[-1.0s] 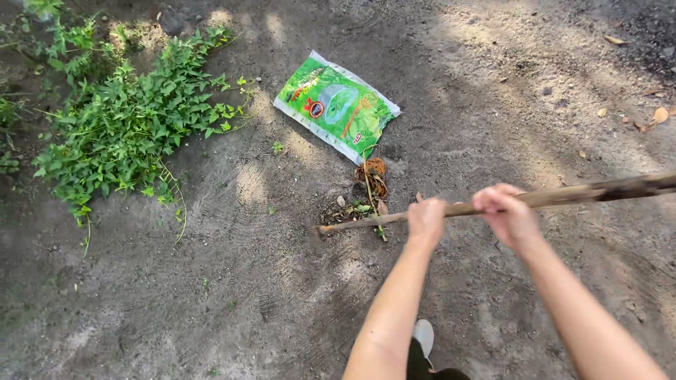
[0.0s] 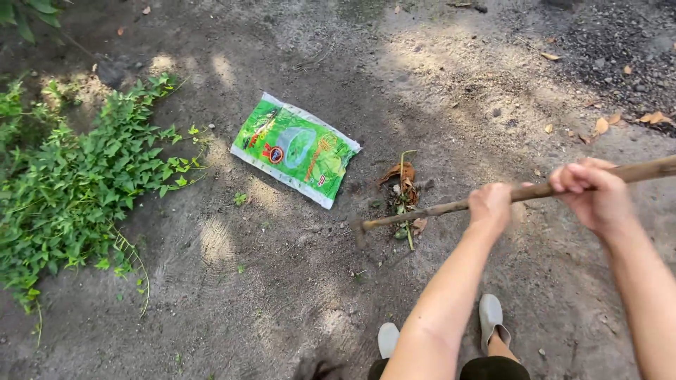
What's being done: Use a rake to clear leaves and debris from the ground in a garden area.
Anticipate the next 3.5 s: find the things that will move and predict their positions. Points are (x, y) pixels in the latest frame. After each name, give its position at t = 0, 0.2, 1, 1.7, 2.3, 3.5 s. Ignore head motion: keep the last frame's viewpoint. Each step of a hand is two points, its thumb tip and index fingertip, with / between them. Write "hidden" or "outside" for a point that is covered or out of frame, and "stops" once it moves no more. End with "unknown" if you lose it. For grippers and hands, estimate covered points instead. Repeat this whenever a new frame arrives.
long wooden-handled rake: (523, 193) (493, 200) outside (662, 184) outside (669, 71)
pile of leaves and plant debris: (404, 197) (404, 197) (404, 197) (404, 197) (505, 135) (539, 86)
left hand: (503, 198)/(511, 199) (465, 207)/(465, 207) (634, 180)/(633, 183) (579, 213)/(580, 212) (658, 123)/(657, 126) (593, 99)/(588, 101)
right hand: (572, 172)/(586, 192) (519, 182)/(526, 191) outside (654, 184)/(647, 191) outside outside

